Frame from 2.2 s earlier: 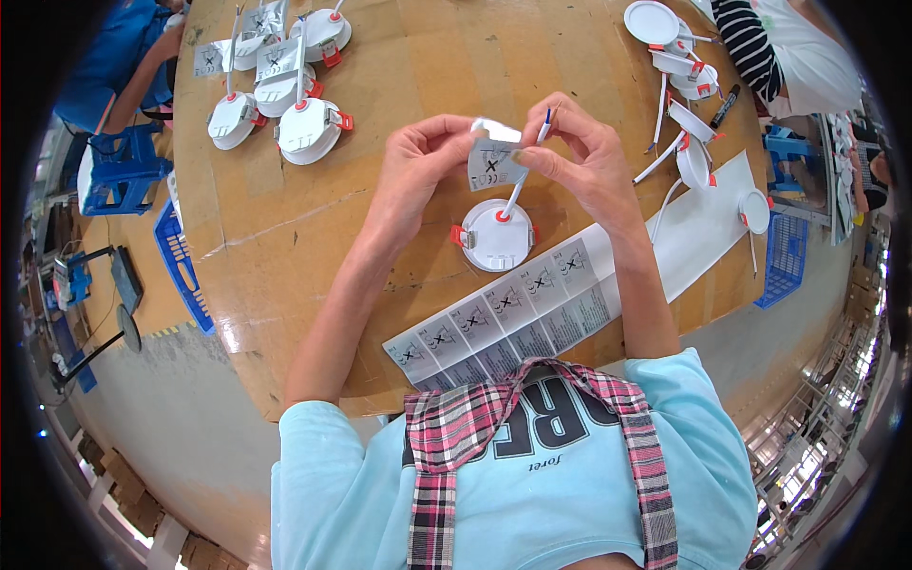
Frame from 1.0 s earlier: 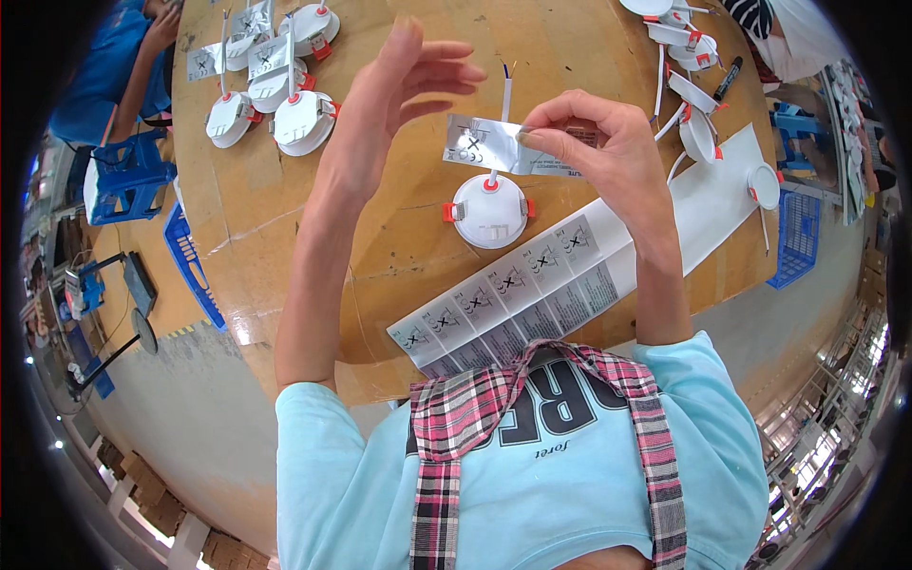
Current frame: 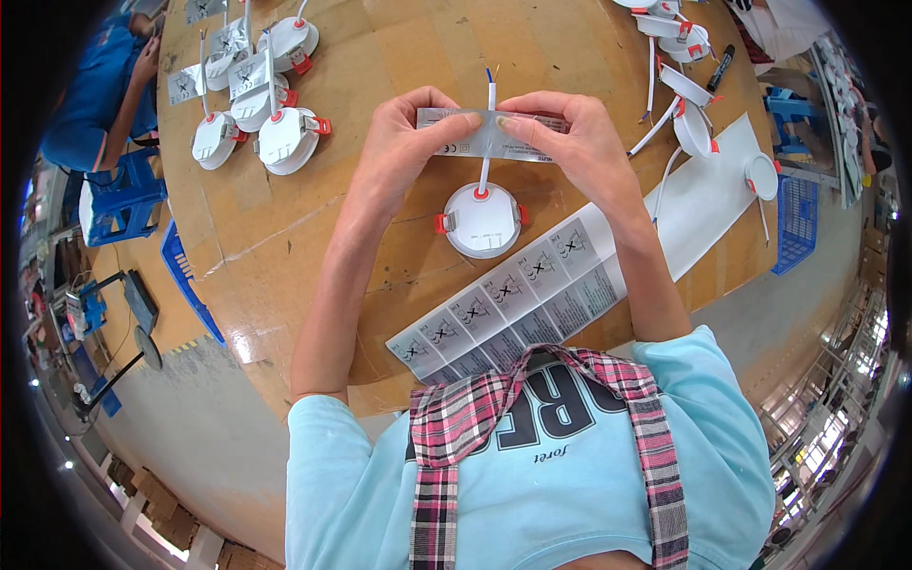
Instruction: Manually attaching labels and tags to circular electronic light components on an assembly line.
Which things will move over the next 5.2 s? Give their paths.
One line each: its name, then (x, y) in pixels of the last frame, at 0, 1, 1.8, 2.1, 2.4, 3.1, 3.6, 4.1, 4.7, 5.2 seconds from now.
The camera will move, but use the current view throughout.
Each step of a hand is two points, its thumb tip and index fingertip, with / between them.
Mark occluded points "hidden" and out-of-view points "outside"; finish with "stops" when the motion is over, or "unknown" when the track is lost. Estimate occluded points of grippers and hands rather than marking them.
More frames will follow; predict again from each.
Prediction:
silver foil label with printed symbols: (490, 135) (496, 137) (487, 181) (472, 188) (471, 168) (480, 154) (477, 147) (485, 175) (492, 203) (497, 146)
left hand: (477, 120)/(463, 126) (488, 128)/(478, 119) (499, 133)/(538, 132) (493, 116)/(536, 132) (488, 129)/(501, 127) (468, 130)/(472, 131) (454, 129)/(463, 130) (503, 105)/(498, 87) (487, 88)/(473, 84) (492, 141)/(471, 118)
right hand: (510, 124)/(505, 115) (507, 125)/(506, 126) (511, 164)/(511, 152) (516, 172)/(524, 160) (509, 166)/(517, 149) (499, 152)/(518, 137) (499, 137)/(510, 133) (497, 149)/(506, 124) (512, 179)/(525, 164) (518, 141)/(511, 129)

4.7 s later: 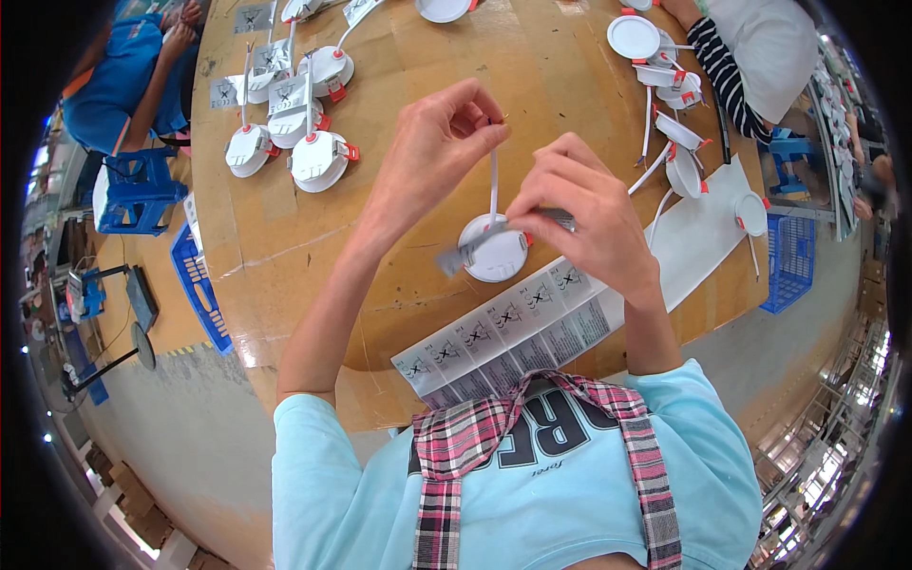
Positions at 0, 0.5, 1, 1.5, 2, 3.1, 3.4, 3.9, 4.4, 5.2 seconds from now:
silver foil label with printed symbols: (500, 232) (507, 183) (492, 168) stops
left hand: (501, 132)/(490, 127) (503, 178)/(486, 157) (478, 155)/(469, 160) (478, 152)/(468, 158) (479, 152)/(473, 157) (479, 114)/(474, 114) (488, 151)/(478, 154) (488, 151)/(477, 154) (489, 152)/(480, 154) (509, 187)/(477, 140)
right hand: (519, 212)/(531, 200) (525, 180)/(520, 169) (509, 162)/(506, 148) (510, 158)/(504, 150) (514, 156)/(508, 148) (518, 165)/(518, 161) (514, 159)/(512, 147) (515, 158)/(511, 148) (518, 152)/(515, 145) (512, 162)/(518, 161)

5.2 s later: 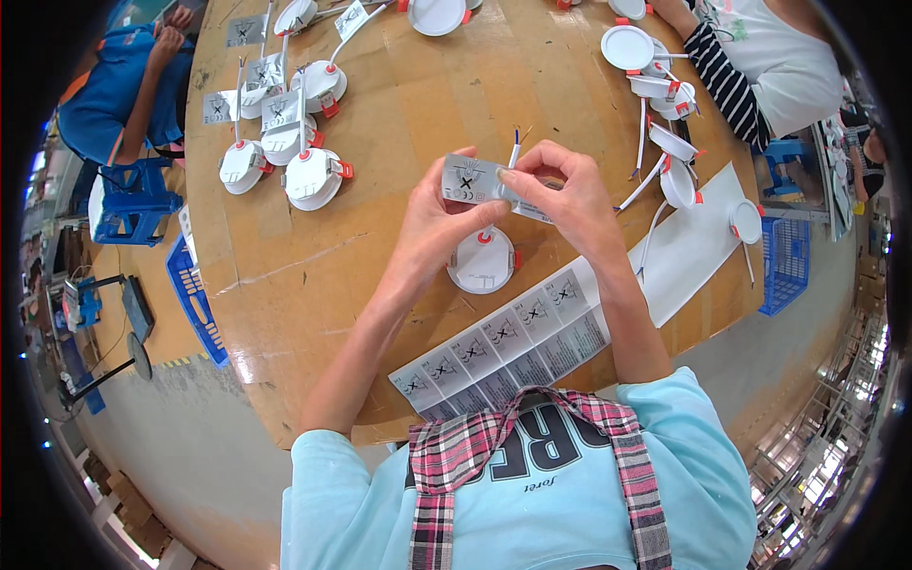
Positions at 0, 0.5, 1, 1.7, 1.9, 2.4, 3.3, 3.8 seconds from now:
silver foil label with printed symbols: (492, 185) (493, 183) (499, 192) (502, 193) (511, 194) (490, 262) (477, 243) (487, 211)
round white downlight with red clips and cable: (482, 261) (480, 258) (493, 276) (489, 278) (487, 269) (485, 293) (492, 278) (494, 262)
left hand: (506, 203)/(473, 155) (488, 196)/(475, 159) (522, 218)/(506, 169) (517, 220)/(501, 167) (445, 153)/(493, 162) (489, 208)/(539, 177) (480, 200)/(482, 198) (477, 181)/(480, 185)
right hand: (508, 179)/(514, 177) (514, 178)/(523, 181) (527, 195)/(539, 195) (524, 194)/(526, 198) (531, 199)/(533, 198) (501, 272)/(500, 252) (503, 249)/(503, 229) (512, 209)/(515, 200)

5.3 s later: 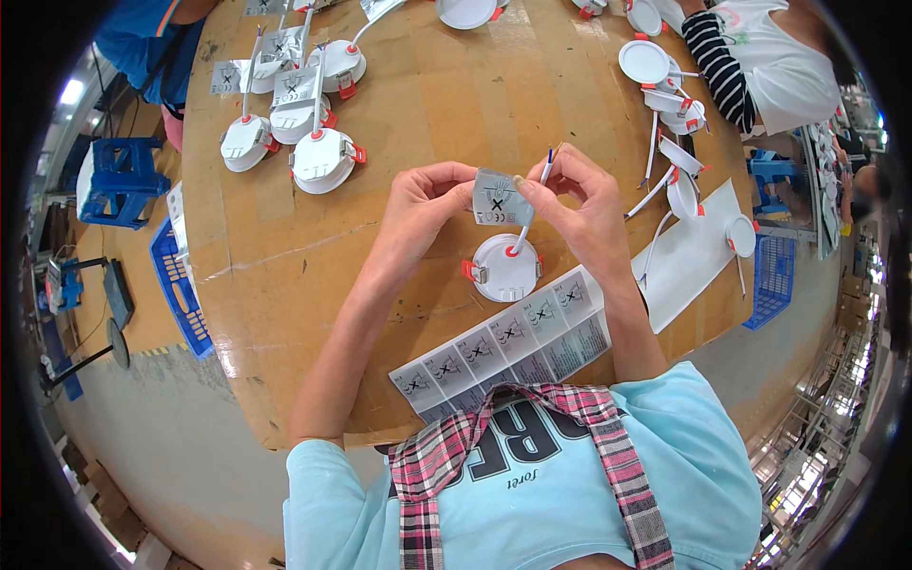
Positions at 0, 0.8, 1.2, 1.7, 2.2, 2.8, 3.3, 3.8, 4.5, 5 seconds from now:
silver foil label with printed symbols: (500, 199) (493, 205) (501, 223) (512, 210) (511, 212) (498, 198) (495, 192) (493, 191) (502, 196) (501, 197)
round white downlight with red clips and cable: (506, 268) (501, 267) (501, 274) (501, 275) (482, 273) stops
left hand: (479, 185)/(490, 185) (441, 139)/(461, 127) (525, 176)/(519, 168) (514, 164)/(504, 159) (472, 114)/(478, 109) (487, 182)/(478, 183) (480, 175)/(470, 181) (477, 172)/(467, 175) (492, 175)/(482, 177) (511, 212)/(471, 154)
right hand: (523, 187)/(530, 189) (523, 184)/(525, 177) (540, 200)/(529, 193) (513, 205)/(535, 192) (522, 213)/(528, 198) (525, 187)/(520, 188) (521, 179)/(516, 178) unknown

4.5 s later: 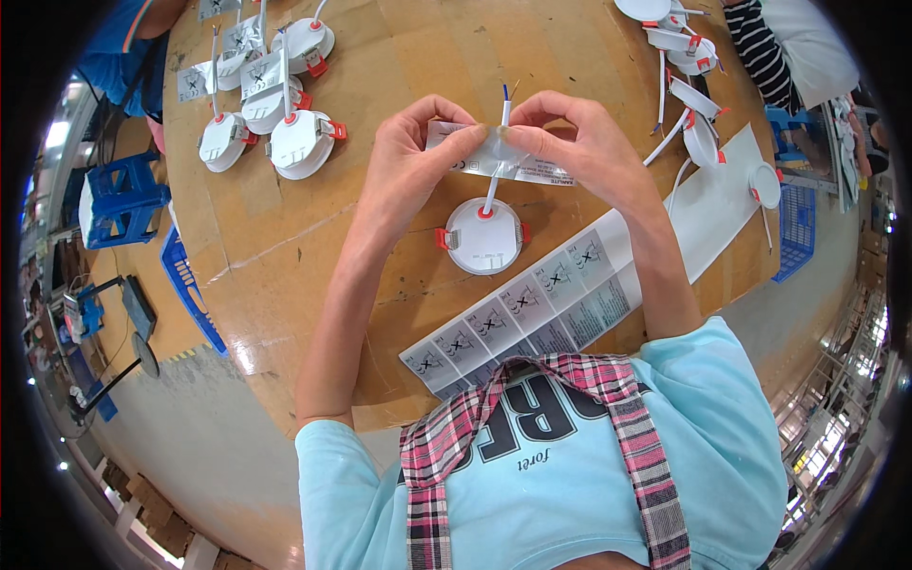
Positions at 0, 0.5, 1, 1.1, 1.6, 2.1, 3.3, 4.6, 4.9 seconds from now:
silver foil label with printed symbols: (497, 154) (497, 156) (496, 158) (495, 159) (485, 178) (480, 162) (482, 151) (471, 150) (470, 151)
left hand: (483, 132)/(473, 136) (508, 171)/(460, 113) (503, 181)/(470, 118) (498, 177)/(467, 120) (512, 146)/(530, 138) (500, 133)/(522, 135) (459, 137)/(469, 136) (448, 138)/(457, 135) (446, 139)/(457, 134)
right hand: (512, 133)/(514, 127) (506, 142)/(514, 140) (516, 149)/(519, 148) (517, 148)/(518, 149) (519, 172)/(519, 162) (524, 168)/(525, 157) (513, 146)/(519, 142) (505, 150)/(509, 142) (505, 152)/(509, 145)

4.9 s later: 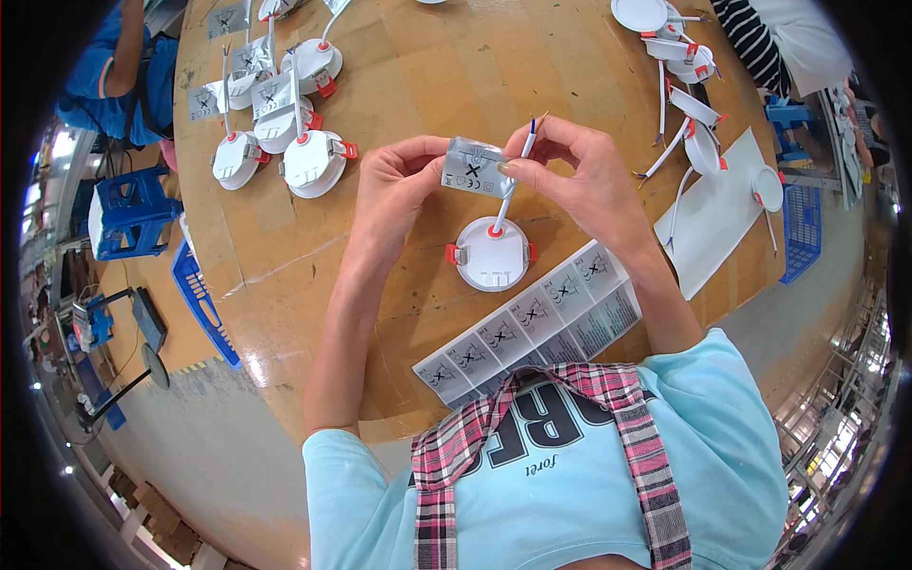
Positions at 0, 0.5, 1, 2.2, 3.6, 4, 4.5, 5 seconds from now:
silver foil label with printed symbols: (477, 168) (485, 168) (491, 166) (496, 170) (487, 164) (489, 168) (485, 181) (496, 187)
round white downlight with red clips and cable: (492, 254) (494, 255) (493, 256) (505, 256) (501, 241) (510, 244) (513, 254) (518, 260)
left hand: (454, 157)/(464, 152) (461, 160)/(469, 151) (465, 169)/(480, 155) (482, 184)/(481, 165) (477, 150)/(481, 142) (478, 162)/(484, 168) (482, 181)/(484, 182) (488, 188)/(486, 187)
right hand: (512, 169)/(515, 161) (513, 168)/(519, 157) (521, 170)/(522, 156) (526, 165)/(525, 154) (512, 156)/(515, 166) (508, 173)/(505, 170) (504, 186)/(498, 181) (513, 191)/(506, 185)

